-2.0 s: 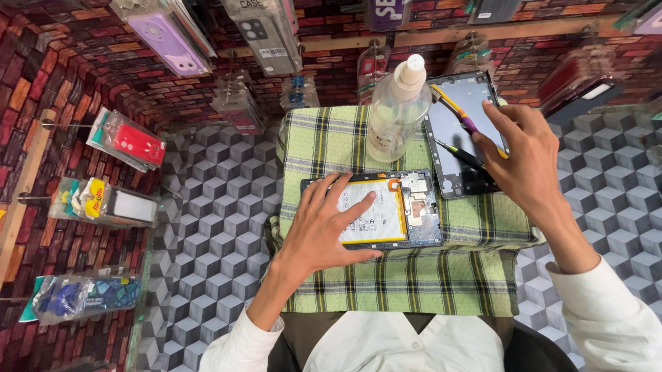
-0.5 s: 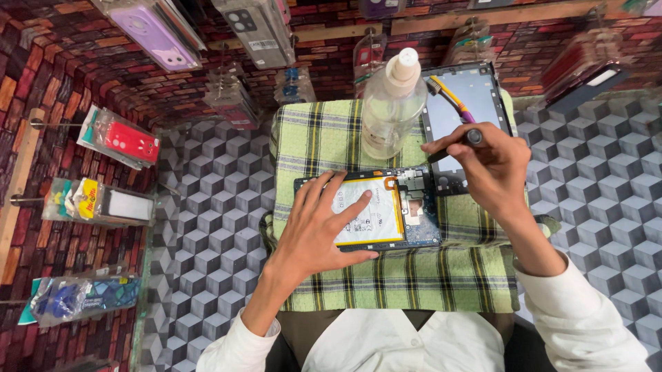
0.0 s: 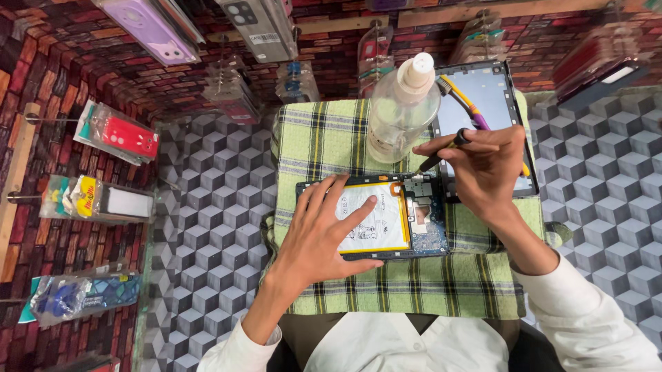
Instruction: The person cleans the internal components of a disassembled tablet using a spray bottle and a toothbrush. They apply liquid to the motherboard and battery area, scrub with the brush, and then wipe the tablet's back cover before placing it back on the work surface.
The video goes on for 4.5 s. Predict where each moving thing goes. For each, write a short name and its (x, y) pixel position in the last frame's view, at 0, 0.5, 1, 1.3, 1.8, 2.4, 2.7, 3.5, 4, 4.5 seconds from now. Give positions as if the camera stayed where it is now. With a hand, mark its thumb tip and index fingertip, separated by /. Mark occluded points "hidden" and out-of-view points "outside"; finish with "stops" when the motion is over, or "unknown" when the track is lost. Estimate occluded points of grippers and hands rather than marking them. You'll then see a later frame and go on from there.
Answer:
black and green screwdriver: (441, 154) (434, 157) (423, 156) (422, 155) (421, 157) (410, 168) (418, 164) (422, 161) stops
right hand: (446, 150)/(474, 137) (442, 152)/(469, 147) (406, 172)/(445, 143) (403, 166)/(439, 137) (411, 164)/(434, 141) (406, 175)/(418, 154) (412, 168)/(431, 145) (411, 177)/(436, 148) (417, 170)/(439, 140) (418, 171)/(441, 141)

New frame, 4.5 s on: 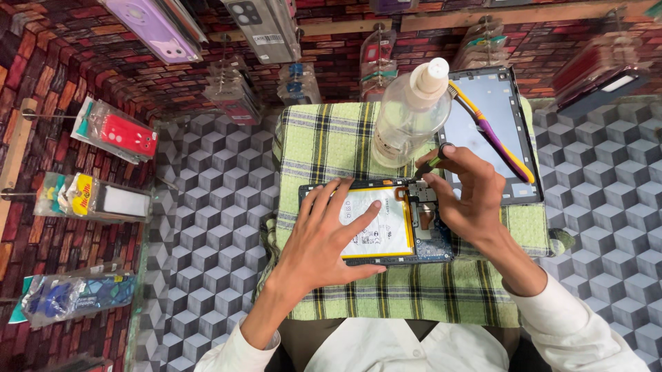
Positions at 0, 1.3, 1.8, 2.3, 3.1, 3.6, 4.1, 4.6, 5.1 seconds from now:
black and green screwdriver: (430, 164) (425, 168) (423, 167) (425, 170) (420, 173) (429, 170) (431, 169) (429, 166) (425, 165)
left hand: (380, 270)/(380, 203) (381, 269)/(381, 204) (381, 270)/(380, 204) (381, 270)/(382, 205) (380, 270)/(381, 205) (380, 270)/(381, 204) (380, 271)/(380, 204) (380, 271)/(380, 205) (375, 250)/(369, 178)
right hand: (423, 177)/(448, 147) (418, 181)/(437, 150) (419, 180)/(436, 148) (413, 179)/(438, 153) (413, 187)/(427, 156) (419, 180)/(442, 151) (420, 177)/(449, 151) (416, 180)/(447, 151) (419, 178)/(441, 147)

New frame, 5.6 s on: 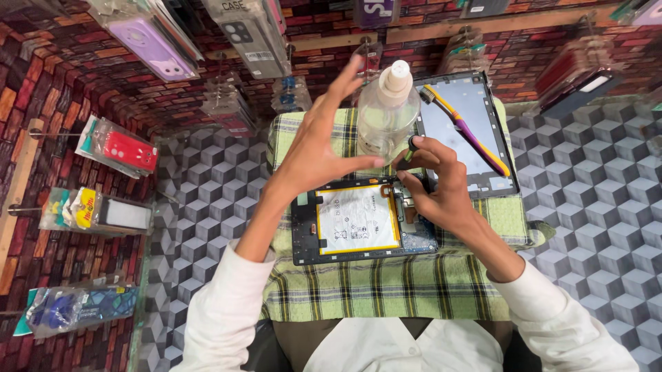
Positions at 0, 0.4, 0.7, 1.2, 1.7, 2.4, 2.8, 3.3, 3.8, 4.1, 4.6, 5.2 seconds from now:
clear spray bottle: (387, 114) (365, 96) (290, 88) (290, 98) stops
left hand: (386, 171)/(354, 60) (383, 137)/(342, 46) (318, 120)/(249, 44) (321, 143)/(223, 70) (371, 233)/(352, 179) (385, 267)/(378, 184) (385, 264)/(374, 182) (387, 266)/(374, 182) (387, 265)/(373, 181) (387, 265)/(373, 183) (387, 264)/(363, 177) (388, 265)/(359, 177)
right hand: (403, 174)/(420, 138) (402, 173)/(418, 139) (401, 175)/(415, 141) (400, 175)/(414, 141) (400, 170)/(421, 133) (407, 170)/(408, 130) (399, 178)/(406, 138) (405, 172)/(407, 148) (396, 180)/(414, 134) (404, 176)/(408, 138) (410, 171)/(419, 138) (406, 173)/(416, 136)

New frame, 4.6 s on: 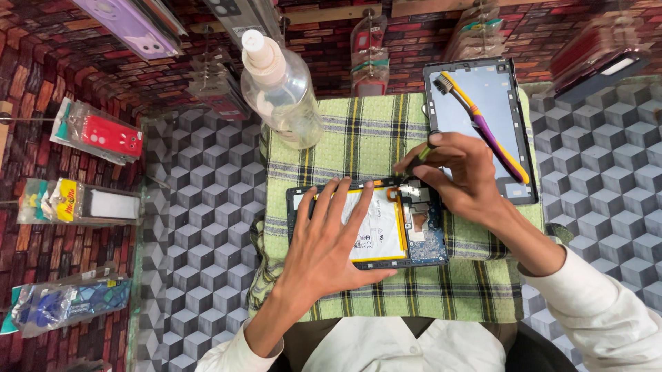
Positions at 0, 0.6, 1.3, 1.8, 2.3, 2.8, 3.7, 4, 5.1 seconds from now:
black and green screwdriver: (420, 157) (417, 157) (413, 155) (416, 155) (414, 155) (418, 153) (418, 160) (436, 151) (430, 162)
right hand: (417, 174)/(430, 141) (413, 176)/(426, 138) (408, 181)/(419, 135) (409, 176)/(423, 132) (413, 175)/(420, 129) (410, 183)/(432, 140) (415, 178)/(428, 138) (425, 168)/(454, 131) (424, 181)/(441, 139)

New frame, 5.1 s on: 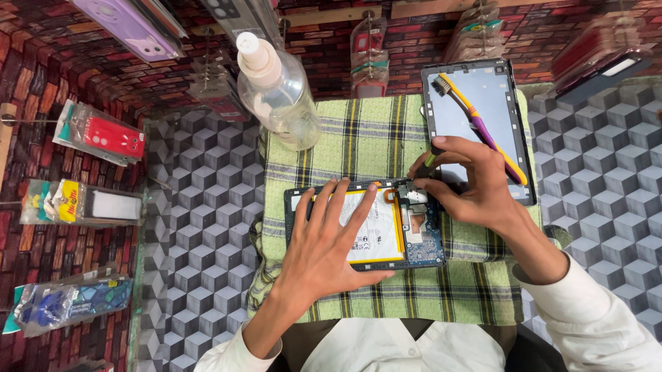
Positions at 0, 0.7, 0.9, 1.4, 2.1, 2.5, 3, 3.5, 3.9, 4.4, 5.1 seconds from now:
black and green screwdriver: (427, 162) (429, 155) (442, 146) (438, 165) (430, 171) (434, 166) (446, 166) (459, 170) (471, 171) (474, 174) (453, 191)
left hand: (388, 278)/(371, 185) (389, 278)/(370, 185) (388, 277)/(371, 185) (388, 277)/(371, 186) (388, 278)/(370, 185) (388, 278)/(371, 185) (390, 276)/(412, 228) (420, 282)/(431, 228) (429, 276)/(428, 230) (388, 260)/(369, 264) (354, 240)/(339, 237)
right hand: (421, 182)/(438, 140) (425, 174)/(445, 132) (432, 162)/(463, 125) (431, 177)/(445, 136) (423, 185)/(432, 144) (425, 181)/(437, 142) (426, 178)/(437, 139) (424, 178)/(434, 138) (424, 177)/(434, 136) (425, 175)/(439, 138) (450, 151)/(482, 118)

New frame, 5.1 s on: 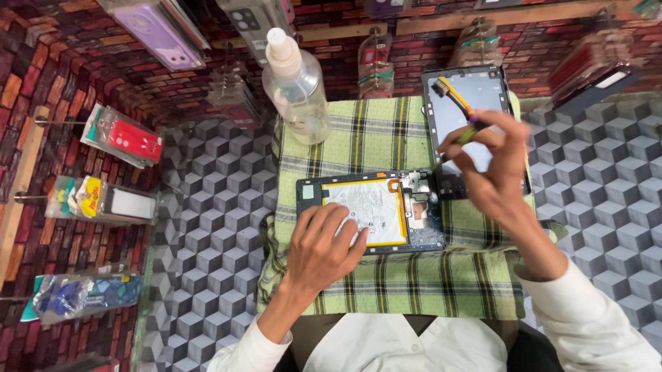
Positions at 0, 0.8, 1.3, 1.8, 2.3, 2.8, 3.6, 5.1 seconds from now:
black and green screwdriver: (462, 138) (474, 138) (412, 165) (382, 164) (376, 161) (383, 171) stops
yellow and purple toothbrush: (469, 126) (459, 130) (402, 156) (391, 162) (389, 161) (380, 164) (504, 121) (505, 87)
left hand: (363, 229)/(349, 226) (363, 230)/(352, 216) (362, 229)/(351, 216) (363, 230)/(352, 217) (363, 230)/(352, 216) (362, 231)/(351, 216) (383, 187)/(382, 160) (393, 175)/(383, 152)
right hand: (452, 147)/(481, 115) (464, 150)/(475, 105) (420, 166)/(402, 129) (413, 165)/(382, 138) (397, 156)/(386, 141) (382, 174)/(385, 161) (487, 133)/(510, 108) (499, 95)/(511, 93)

